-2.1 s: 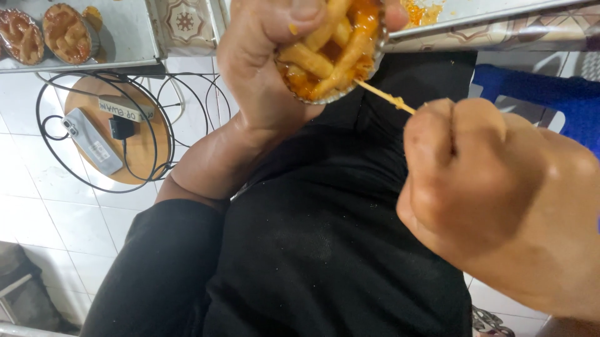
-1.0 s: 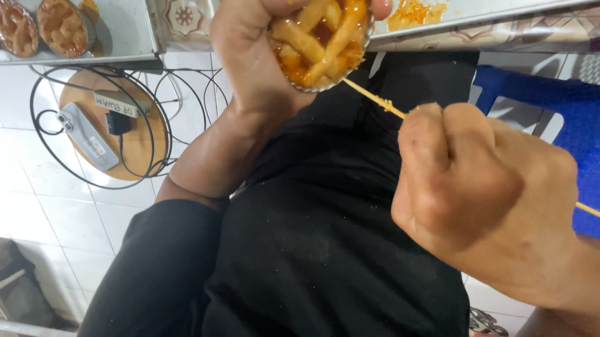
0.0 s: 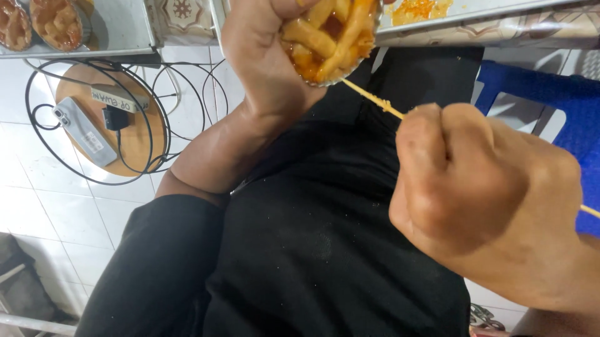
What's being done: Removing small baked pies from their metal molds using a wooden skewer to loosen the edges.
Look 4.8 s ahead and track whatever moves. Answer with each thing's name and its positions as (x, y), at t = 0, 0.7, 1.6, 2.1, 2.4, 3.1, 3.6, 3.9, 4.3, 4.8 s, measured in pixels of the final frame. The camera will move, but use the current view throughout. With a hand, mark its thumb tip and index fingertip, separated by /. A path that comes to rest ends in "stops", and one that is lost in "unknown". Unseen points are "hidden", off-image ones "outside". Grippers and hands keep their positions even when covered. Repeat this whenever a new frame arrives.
small lattice pie in fluted metal mold: (330, 31) (319, 35) (307, 24) (297, 23) (306, 30) (342, 16) (327, 14) (326, 16) (346, 29) (320, 21)
wooden skewer: (483, 155) (470, 151) (464, 161) (464, 171) (461, 165) (476, 118) (486, 89) (482, 95) (497, 146) (478, 135)
left hand: (355, 42)/(307, 14) (300, 11)/(293, 22) outside outside (224, 1)/outside (294, 14)/(298, 7) outside outside outside outside
right hand: (450, 137)/(440, 139) (404, 137)/(396, 122) (404, 133)/(393, 128) (415, 136)/(401, 134) (407, 139)/(392, 126) (423, 84)/(405, 79) (423, 57)/(415, 48) (404, 50)/(406, 54) (444, 109)/(456, 95) (464, 120)/(438, 114)

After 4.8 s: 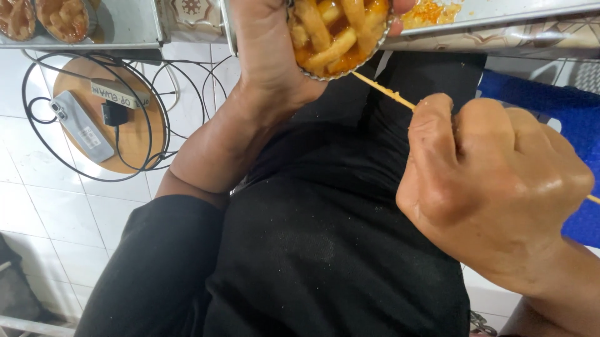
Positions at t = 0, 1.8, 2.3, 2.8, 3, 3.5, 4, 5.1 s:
small lattice pie in fluted metal mold: (338, 29) (349, 28) (338, 23) (331, 25) (333, 23) (335, 21) (325, 24) (348, 40)
wooden skewer: (487, 145) (483, 147) (460, 143) (422, 131) (424, 132) (431, 137) (501, 157) (445, 141)
left hand: outside outside outside outside/(295, 10) outside/(292, 3) outside outside outside
right hand: (473, 129)/(448, 123) (442, 128)/(425, 122) (408, 124)/(402, 136) (370, 88)/(366, 108) (374, 89)/(371, 113) (384, 98)/(376, 114) (475, 130)/(448, 138) (399, 113)/(389, 116)

